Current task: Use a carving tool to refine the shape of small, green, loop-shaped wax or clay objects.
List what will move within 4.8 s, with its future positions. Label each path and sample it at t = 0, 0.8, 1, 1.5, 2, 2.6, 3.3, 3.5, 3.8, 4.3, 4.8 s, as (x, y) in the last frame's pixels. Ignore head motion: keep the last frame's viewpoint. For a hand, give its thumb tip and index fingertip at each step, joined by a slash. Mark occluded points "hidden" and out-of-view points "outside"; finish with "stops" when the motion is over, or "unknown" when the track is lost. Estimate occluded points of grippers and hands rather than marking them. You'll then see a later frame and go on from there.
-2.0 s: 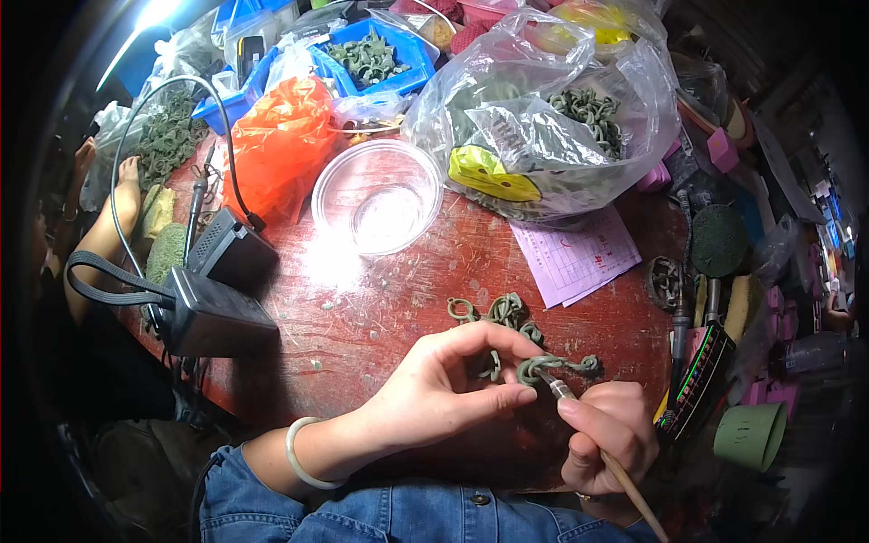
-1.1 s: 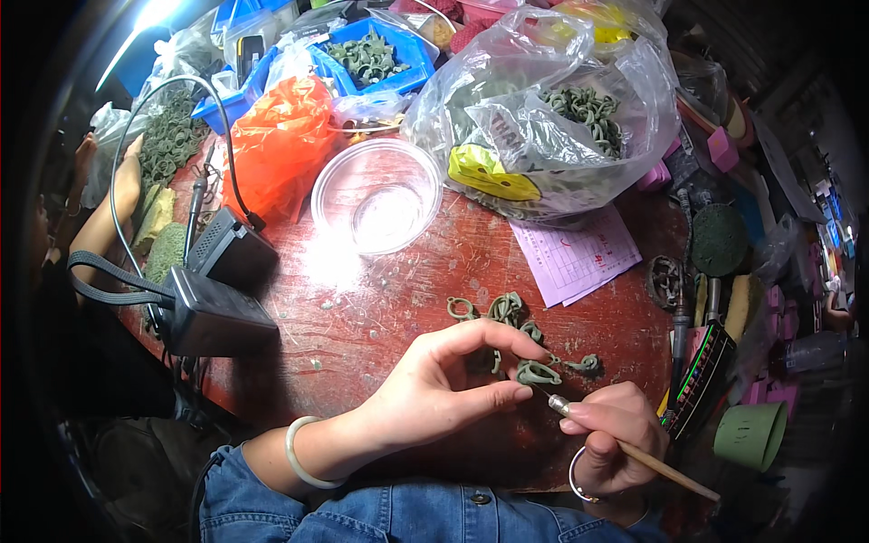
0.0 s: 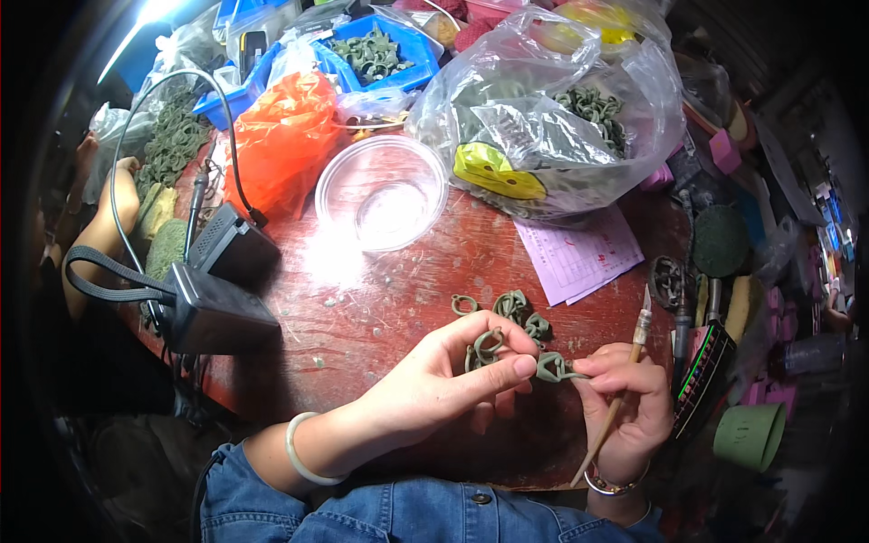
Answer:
wooden-handled carving knife: (618, 394) (622, 388) (622, 389) (632, 428) (612, 456) (626, 445) (651, 424) (641, 430) (639, 428) (636, 434) (629, 439)
green wax ring: (555, 368) (558, 380) (559, 393) (532, 361) (539, 374) stops
bunch of green wax rings: (483, 352) (490, 374) (493, 388) (485, 362) (490, 371) stops
left hand: (528, 359)/(531, 354) (532, 406)/(526, 386) (536, 424)/(530, 393) (524, 386)/(530, 343) (523, 398)/(525, 359) (529, 398)/(531, 358) (526, 392)/(539, 353) (528, 390)/(541, 351) (526, 397)/(537, 358) (526, 396)/(541, 358) (527, 398)/(534, 361)
right hand: (566, 378)/(601, 381) (577, 377)/(594, 360) (583, 383)/(593, 362) (588, 420)/(603, 387) (551, 433)/(580, 402) (566, 429)/(580, 400) (617, 413)/(609, 389) (604, 420)/(599, 397) (597, 415)/(594, 396) (597, 417)/(589, 400) (587, 423)/(584, 404)

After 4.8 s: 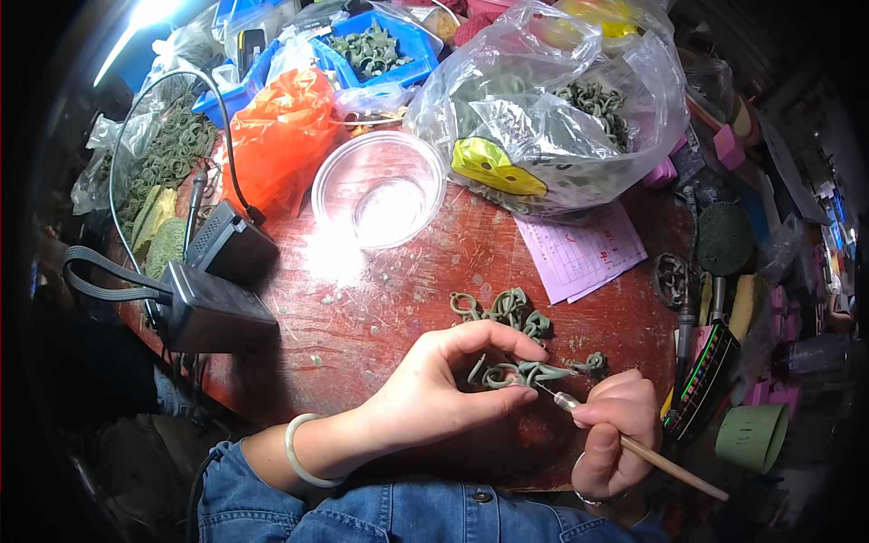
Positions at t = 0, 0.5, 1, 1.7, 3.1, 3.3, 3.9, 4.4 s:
wooden-handled carving knife: (629, 443) (645, 433) (630, 439) (617, 455) (619, 456) (620, 456) (644, 435) (636, 436)
right hand: (585, 426)/(583, 406) (608, 419)/(596, 400) (589, 420)/(582, 402) (578, 433)/(574, 413) (576, 432)/(576, 412) (580, 432)/(579, 413) (606, 420)/(595, 405) (587, 418)/(585, 401)

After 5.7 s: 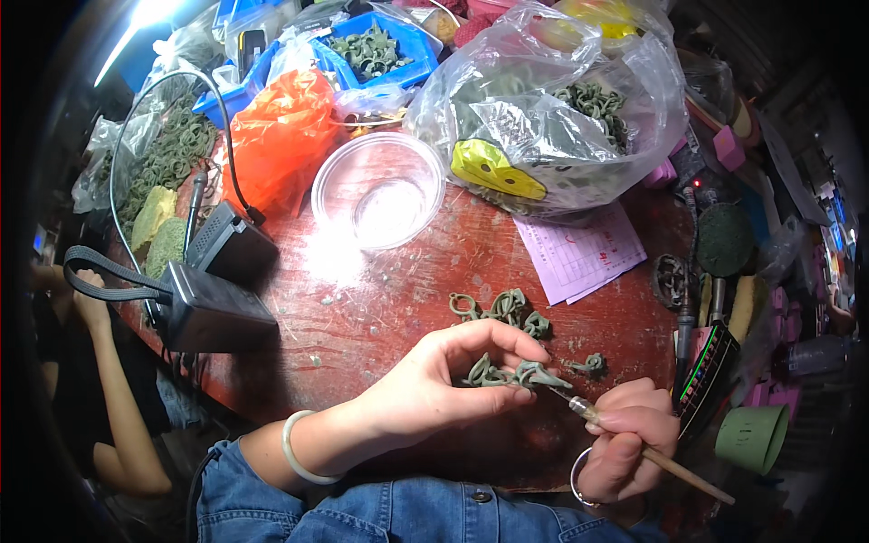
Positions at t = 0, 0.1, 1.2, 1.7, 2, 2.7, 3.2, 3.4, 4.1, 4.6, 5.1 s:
wooden-handled carving knife: (644, 449) (639, 451) (629, 444) (636, 423) (647, 432) (621, 448) (662, 430) (652, 452) (589, 459) (621, 460) (623, 452)
green wax ring: (540, 376) (540, 377) (540, 376) (541, 367) (536, 368) (546, 360) (536, 357) (534, 357) (539, 367) (541, 370) (536, 376)
bunch of green wax rings: (486, 373) (487, 373) (488, 370) (486, 369) (487, 369) (498, 363) (492, 350) (490, 347) (488, 360) stops
left hand: (523, 400)/(541, 357) (522, 398)/(543, 354) (517, 396)/(535, 357) (521, 397)/(537, 348) (522, 397)/(537, 349) (525, 386)/(536, 345) (516, 365)/(542, 342) (518, 372)/(538, 337) (524, 394)/(536, 354) (525, 395)/(540, 355) (519, 399)/(538, 359)
right hand: (624, 448)/(612, 417) (614, 443)/(602, 415) (584, 432)/(583, 409) (599, 419)/(589, 404) (616, 427)/(604, 410) (582, 430)/(586, 405) (665, 432)/(635, 404) (635, 444)/(626, 420) (554, 435)/(557, 414) (578, 449)/(589, 416) (578, 447)/(583, 413)

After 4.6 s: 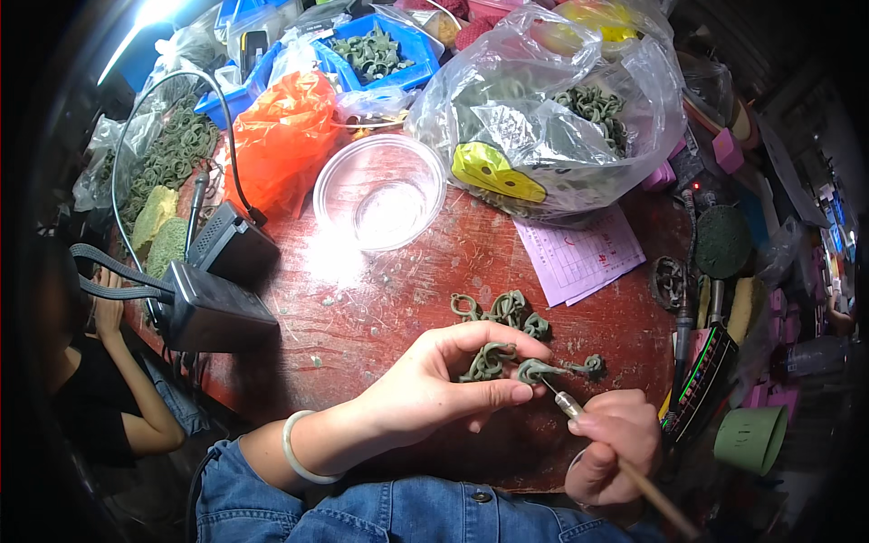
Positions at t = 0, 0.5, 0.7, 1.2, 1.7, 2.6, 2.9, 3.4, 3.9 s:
wooden-handled carving knife: (619, 459) (621, 451) (616, 448) (639, 447) (540, 384) (610, 400) (611, 436) (619, 451) (610, 453)
green wax ring: (539, 371) (535, 376) (532, 377) (520, 359) hidden hidden hidden hidden hidden
green wax ring: hidden hidden hidden hidden hidden (546, 390) (531, 363) (530, 367) (534, 372)
bunch of green wax rings: (489, 361) (487, 367) (486, 368) (484, 363) (455, 370) (495, 384) (483, 362) (480, 364) (482, 369)
left hand: (523, 395)/(538, 355) (518, 399)/(537, 360) (517, 399)/(534, 358) (515, 385)/(530, 342) (484, 321)/(483, 344) (531, 416)/(548, 377) (521, 392)/(528, 348) (522, 392)/(524, 349) (519, 398)/(525, 359)
right hand: (576, 448)/(587, 416) (577, 446)/(581, 413) (580, 444)/(579, 412) (618, 451)/(603, 421) (529, 377)/(533, 353) (561, 393)/(585, 384) (590, 467)/(607, 395) (577, 433)/(583, 403) (568, 439)/(572, 407)

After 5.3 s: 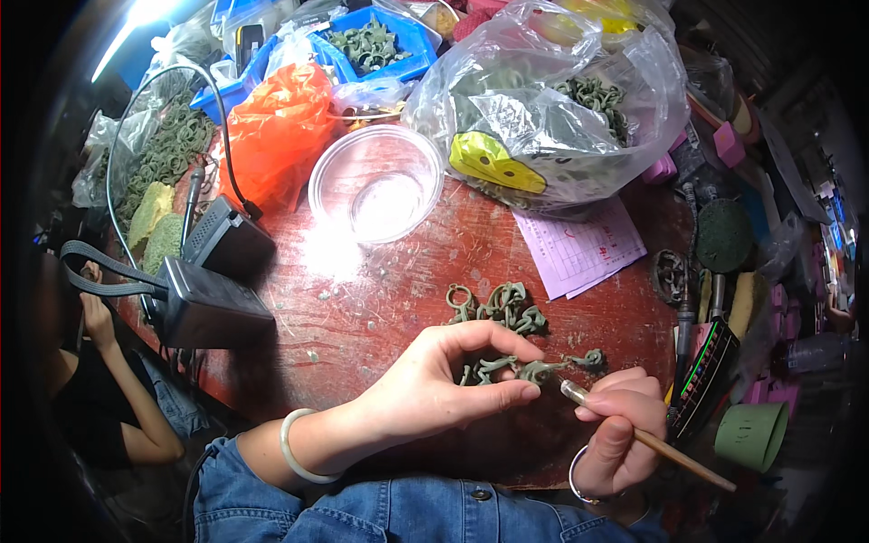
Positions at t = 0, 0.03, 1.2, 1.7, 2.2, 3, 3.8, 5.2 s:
wooden-handled carving knife: (639, 434) (642, 434) (634, 434) (606, 462) (610, 454) (598, 451) (615, 443) (629, 442)
green wax ring: (540, 371) (540, 370) (540, 369) (537, 359) (540, 361) (534, 351) (539, 352) (544, 382)
left hand: (527, 391)/(534, 361) (528, 390)/(535, 361) (526, 389)/(535, 363) (529, 385)/(526, 349) (521, 390)/(519, 353) (515, 380)/(512, 344) (521, 374)/(524, 347) (521, 377)/(532, 361)
right hand: (599, 420)/(595, 396) (599, 420)/(596, 397) (592, 424)/(592, 398) (566, 447)/(569, 418) (560, 435)/(560, 409) (556, 435)/(558, 406) (577, 434)/(570, 408) (588, 433)/(577, 417)

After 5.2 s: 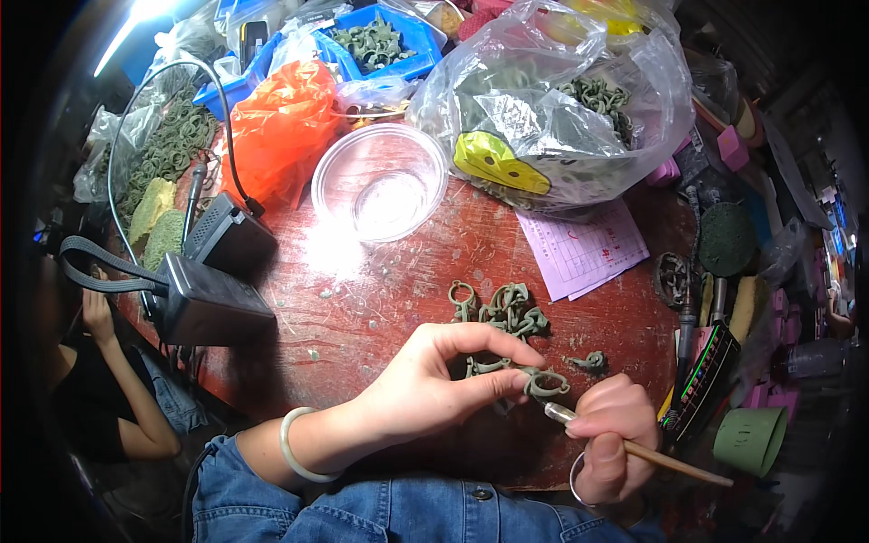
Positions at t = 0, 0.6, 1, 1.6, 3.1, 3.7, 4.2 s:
wooden-handled carving knife: (630, 445) (633, 444) (639, 427) (634, 438) (622, 446) (620, 453) (581, 460)
green wax ring: (546, 384) (543, 366) (538, 360) (542, 373) (538, 383) (539, 372) (540, 366)
left hand: (523, 378)/(534, 362) (510, 369)/(529, 355) (511, 365)/(526, 356) (515, 374)/(529, 366) (521, 371)/(535, 366) (516, 366)/(531, 360) (520, 360)/(531, 352)
right hand: (590, 436)/(579, 419) (598, 440)/(594, 412) (619, 421)/(595, 411) (598, 433)/(595, 407) (580, 430)/(576, 411) (581, 440)/(581, 416) (553, 448)/(560, 424)

